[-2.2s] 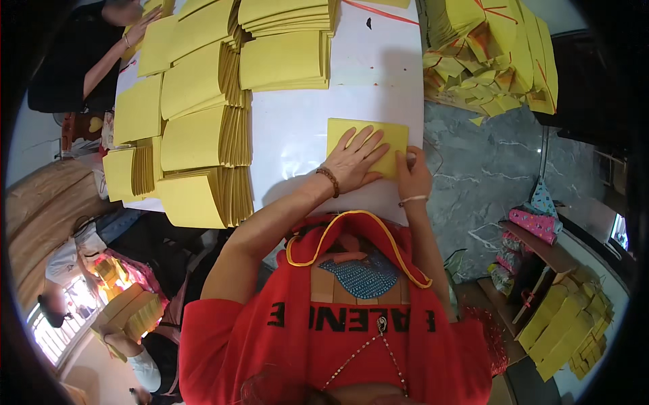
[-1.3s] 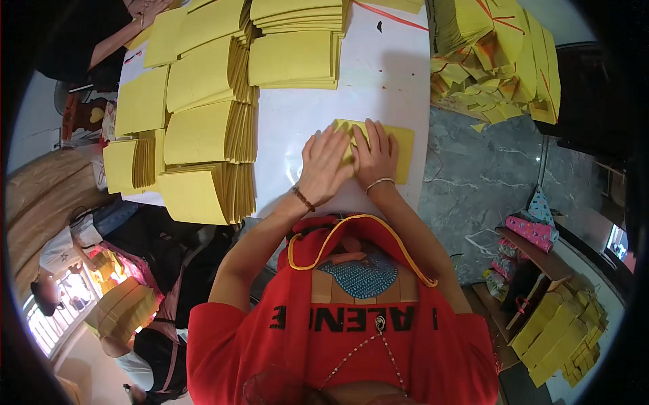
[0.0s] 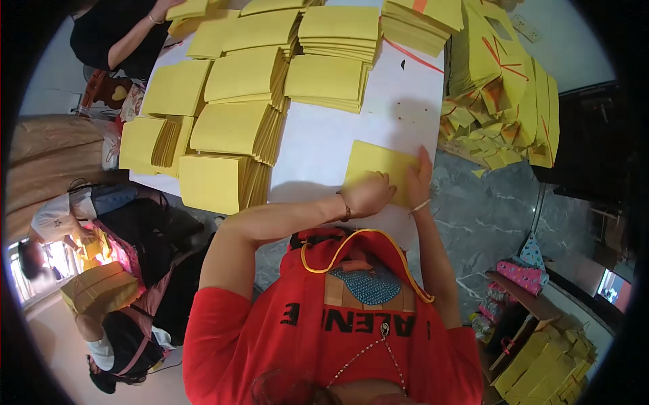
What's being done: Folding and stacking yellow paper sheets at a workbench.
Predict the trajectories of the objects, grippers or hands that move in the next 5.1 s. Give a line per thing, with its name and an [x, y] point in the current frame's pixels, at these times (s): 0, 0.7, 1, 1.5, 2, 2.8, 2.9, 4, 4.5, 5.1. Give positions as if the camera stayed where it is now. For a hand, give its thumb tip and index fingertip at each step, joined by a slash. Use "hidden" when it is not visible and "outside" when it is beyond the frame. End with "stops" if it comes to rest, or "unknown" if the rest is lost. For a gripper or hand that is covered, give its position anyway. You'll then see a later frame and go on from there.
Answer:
folded yellow paper bundle: [381, 173] [331, 73] [321, 77] stops
thick stack of yellow sheets with silver foil: [424, 12] [424, 12] [424, 12] [424, 12] [424, 12] [424, 12] [424, 12] outside outside outside
left hand: [381, 199]/[393, 185] [323, 91]/[343, 71] [316, 91]/[332, 75] [319, 102]/[335, 75] [323, 102]/[335, 76] [375, 29]/[374, 20] [380, 17]/[377, 9] outside outside outside
right hand: [410, 167]/[421, 147] [424, 165]/[429, 156] [401, 153]/[402, 143] [363, 97]/[359, 91] [355, 108]/[356, 90] [429, 96]/[417, 92] [441, 88]/[428, 82] [449, 23]/[432, 25] [451, 32]/[427, 39] [448, 17]/[422, 24]

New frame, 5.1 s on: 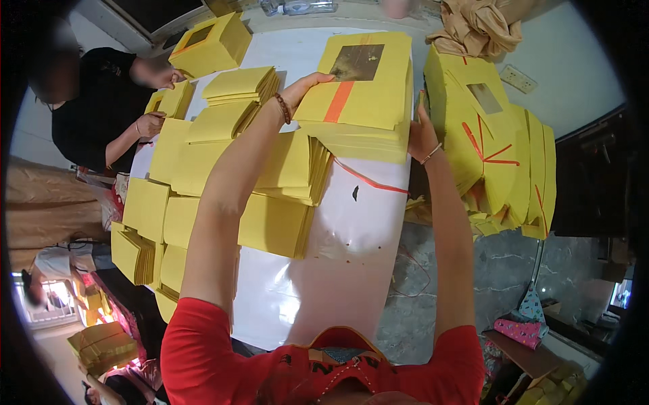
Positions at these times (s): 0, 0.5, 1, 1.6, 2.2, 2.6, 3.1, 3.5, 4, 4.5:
thick stack of yellow sheets with silver foil: [356, 83] [368, 73] [412, 186] [357, 285] [363, 262] [349, 274] [338, 294] [338, 286] [347, 268] [337, 304]
left hand: [331, 75]/[341, 87] [340, 65]/[352, 77] [375, 177]/[381, 167] [322, 306]/[324, 256] [320, 299]/[318, 251] [311, 299]/[310, 254] [288, 287]/[291, 247] [270, 265]/[305, 241] [291, 269]/[325, 269] [293, 312]/[312, 307]
right hand: [420, 102]/[389, 114] [429, 97]/[410, 95] [450, 307]/[439, 292] [362, 292]/[359, 277] [366, 260]/[368, 249] [398, 269]/[400, 255] [413, 286]/[404, 249] [419, 284]/[407, 248] [391, 284]/[386, 259] [362, 307]/[366, 288]

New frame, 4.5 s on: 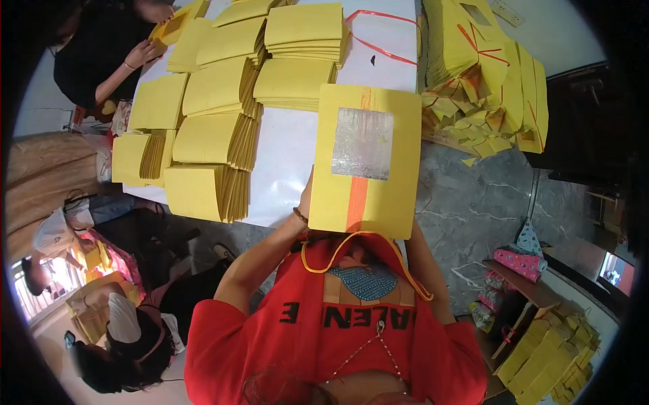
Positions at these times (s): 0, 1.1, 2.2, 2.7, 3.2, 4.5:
left hand: [319, 173]/[338, 168] [294, 153]/[317, 128] [339, 230]/[348, 201] [336, 221]/[330, 212] [332, 213]/[329, 206] [329, 219]/[356, 214]
right hand: [388, 166]/[387, 156] [430, 179]/[423, 140] [379, 232]/[382, 200] [383, 231]/[385, 208] [388, 231]/[388, 209] [393, 210]/[390, 201]

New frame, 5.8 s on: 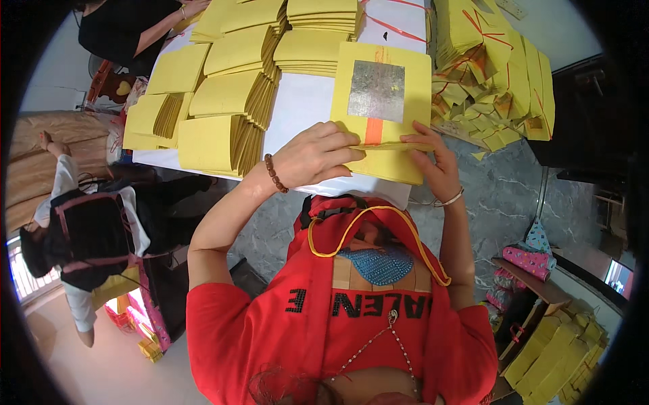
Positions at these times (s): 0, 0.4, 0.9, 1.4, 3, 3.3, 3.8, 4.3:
folded yellow paper bundle: [378, 103] [379, 102] [379, 103] [379, 102] [379, 119] stops
left hand: [347, 173]/[359, 156] [349, 168]/[357, 154] [349, 155]/[357, 138] [342, 151]/[350, 134] [340, 120]/[336, 123] [341, 121]/[326, 96] [343, 126]/[342, 108] [383, 175]/[410, 135]

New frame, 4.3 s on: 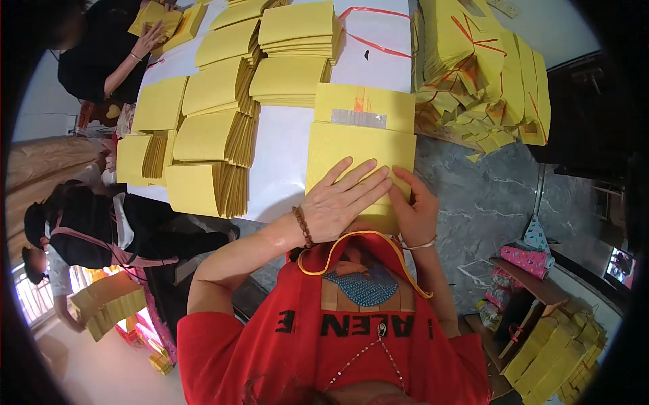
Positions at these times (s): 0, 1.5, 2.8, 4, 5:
folded yellow paper bundle: [360, 164] [354, 160] [290, 62] [295, 79] [282, 89]
left hand: [362, 221]/[389, 182] [357, 198]/[355, 144] [275, 82]/[278, 57] [294, 102]/[299, 76] [331, 217]/[337, 205]
right hand: [392, 192]/[396, 174] [365, 195]/[378, 152] [451, 180]/[456, 146] [390, 194]/[391, 170] [392, 191]/[384, 187]

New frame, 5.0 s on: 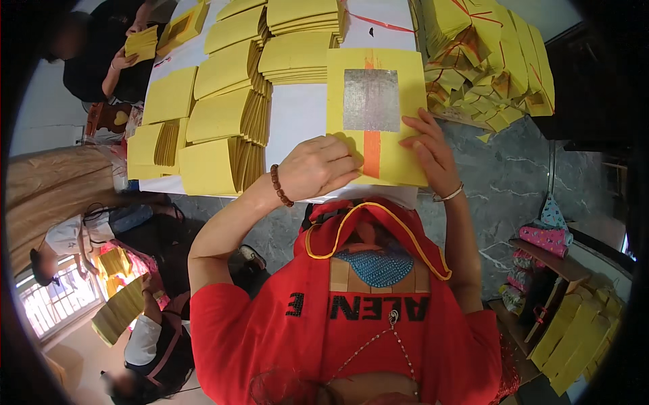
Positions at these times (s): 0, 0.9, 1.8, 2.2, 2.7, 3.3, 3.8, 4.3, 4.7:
left hand: [354, 175]/[360, 162] [347, 180]/[364, 169] [348, 178]/[361, 166] [350, 173]/[360, 163] [351, 179]/[359, 167] [349, 161]/[348, 156] [354, 156]/[352, 153] [352, 169]/[353, 168] [350, 171]/[354, 168]
right hand: [413, 147]/[404, 145] [407, 170]/[404, 138] [414, 164]/[407, 135] [414, 164]/[407, 136] [412, 161]/[406, 135] [420, 153]/[408, 131] [429, 143]/[412, 125] [426, 147]/[412, 130] [424, 150]/[411, 129]

